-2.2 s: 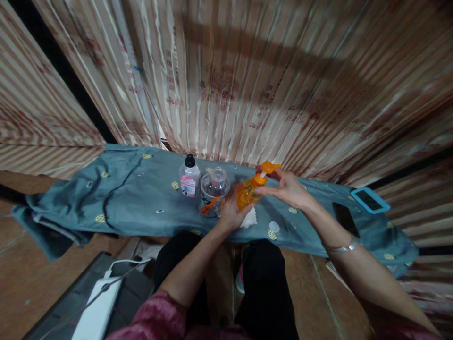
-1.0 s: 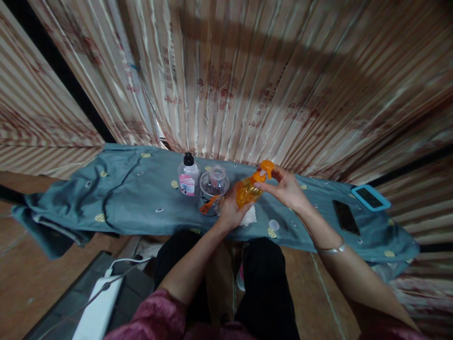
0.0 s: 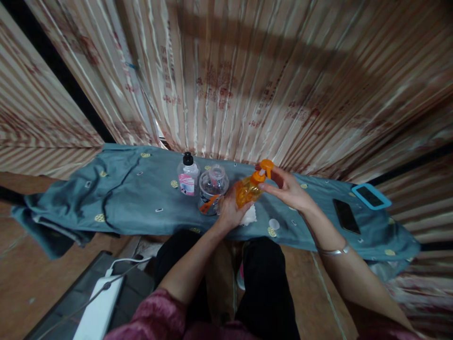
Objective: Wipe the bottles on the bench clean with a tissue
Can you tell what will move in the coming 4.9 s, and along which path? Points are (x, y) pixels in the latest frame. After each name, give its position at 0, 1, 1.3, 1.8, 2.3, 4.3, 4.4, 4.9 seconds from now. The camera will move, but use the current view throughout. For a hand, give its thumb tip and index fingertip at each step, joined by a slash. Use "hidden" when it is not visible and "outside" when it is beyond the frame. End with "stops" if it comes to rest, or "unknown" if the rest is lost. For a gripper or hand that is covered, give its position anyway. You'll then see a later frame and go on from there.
orange pump bottle: (248, 190) (248, 189) (250, 189) (250, 187) (251, 187) (257, 195) stops
white tissue: (249, 215) (249, 215) (249, 215) (245, 218) (255, 229) hidden (254, 214) (263, 225)
right hand: (254, 187)/(255, 172) (251, 180)/(254, 176) (264, 190)/(261, 181) (242, 212)/(244, 209) (266, 218)/(267, 224) unknown

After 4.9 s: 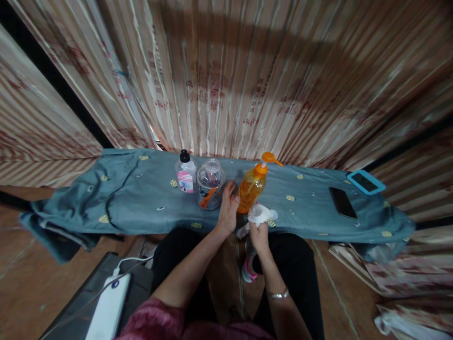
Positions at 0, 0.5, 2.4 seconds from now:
white tissue: (260, 215) (245, 236) (260, 191)
left hand: (238, 194)/(233, 180) (277, 272)/(270, 224) (242, 199)/(245, 185)
right hand: (249, 213)/(246, 212) (274, 225)/(248, 219) (247, 187)/(265, 181)

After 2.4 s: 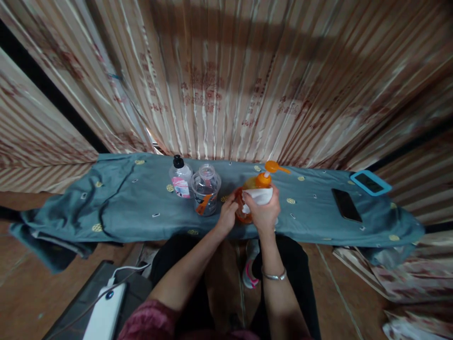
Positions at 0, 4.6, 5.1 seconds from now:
white tissue: (258, 197) (264, 190) hidden
left hand: (240, 204)/(242, 189) (248, 197)/(246, 187) (254, 204)/(244, 187)
right hand: (244, 192)/(263, 185) (268, 184)/(258, 180) unknown

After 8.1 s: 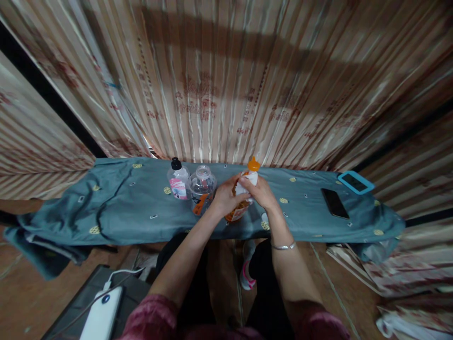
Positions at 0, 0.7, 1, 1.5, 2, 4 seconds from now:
orange pump bottle: (240, 196) (242, 191) (237, 190) (237, 189) (234, 187) (265, 165)
white tissue: (246, 185) (248, 188) (248, 198) (250, 200) (254, 205) (247, 207)
left hand: (250, 195)/(249, 178) (248, 208)/(229, 181) (240, 209)/(230, 186) (244, 206)/(231, 190) (237, 204)/(227, 188) (230, 211)/(230, 206)
right hand: (236, 177)/(240, 182) (239, 180)/(240, 177) (243, 190)/(239, 191) (243, 199)/(249, 192) (226, 205)/(243, 183) (257, 183)/(263, 178)

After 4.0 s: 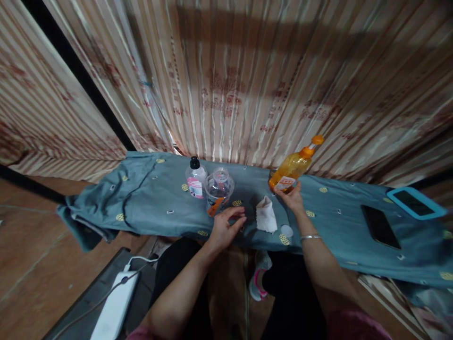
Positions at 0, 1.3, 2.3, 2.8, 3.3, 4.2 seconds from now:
white tissue: (265, 215) (255, 219) (248, 216) (246, 216) (246, 217) (258, 224)
small clear bottle with pink label: (196, 180) (196, 180) (196, 180) (196, 180) (196, 177) (256, 224)
black bottle cap: (195, 162) (195, 162) (195, 162) (195, 162) (195, 161) (264, 207)
left hand: (247, 218)/(247, 211) (248, 211)/(245, 210) (246, 231)/(229, 211) (200, 185)/(176, 177) (206, 181)/(187, 168) (264, 243)/(250, 208)
right hand: (279, 187)/(286, 183) (258, 197)/(261, 203) (255, 205)/(257, 199) (254, 205)/(255, 198) (254, 205)/(255, 198) (261, 190)/(260, 192)

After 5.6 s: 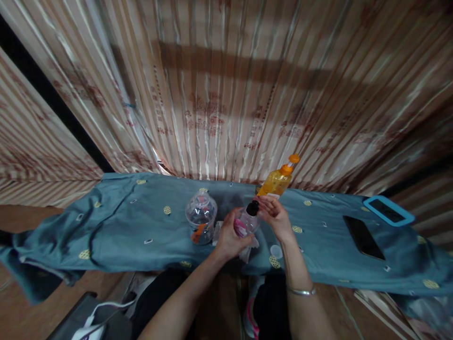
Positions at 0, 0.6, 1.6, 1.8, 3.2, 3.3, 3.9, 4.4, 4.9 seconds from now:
black bottle cap: (253, 208) (254, 209) (270, 208) (262, 212) (260, 220) (260, 220) (260, 220) (260, 220) hidden
large clear bottle with orange handle: (202, 216) (202, 216) (202, 216) (202, 216) (202, 216) (202, 216) (201, 211) (193, 233) (286, 258)
left hand: (251, 237)/(244, 211) (253, 239)/(244, 211) (252, 238)/(238, 207) (253, 239)/(239, 209) (245, 282)/(221, 244) (240, 279)/(214, 245) (213, 221)/(188, 202) (222, 256)/(196, 215) (333, 327)/(291, 243)
right hand: (257, 211)/(259, 200) (258, 212)/(258, 201) (267, 206)/(267, 208) (254, 211)/(258, 214) (272, 212)/(274, 209) (273, 211)/(274, 208) (285, 212)/(287, 209) (311, 247)/(307, 232) (329, 299)/(303, 283)

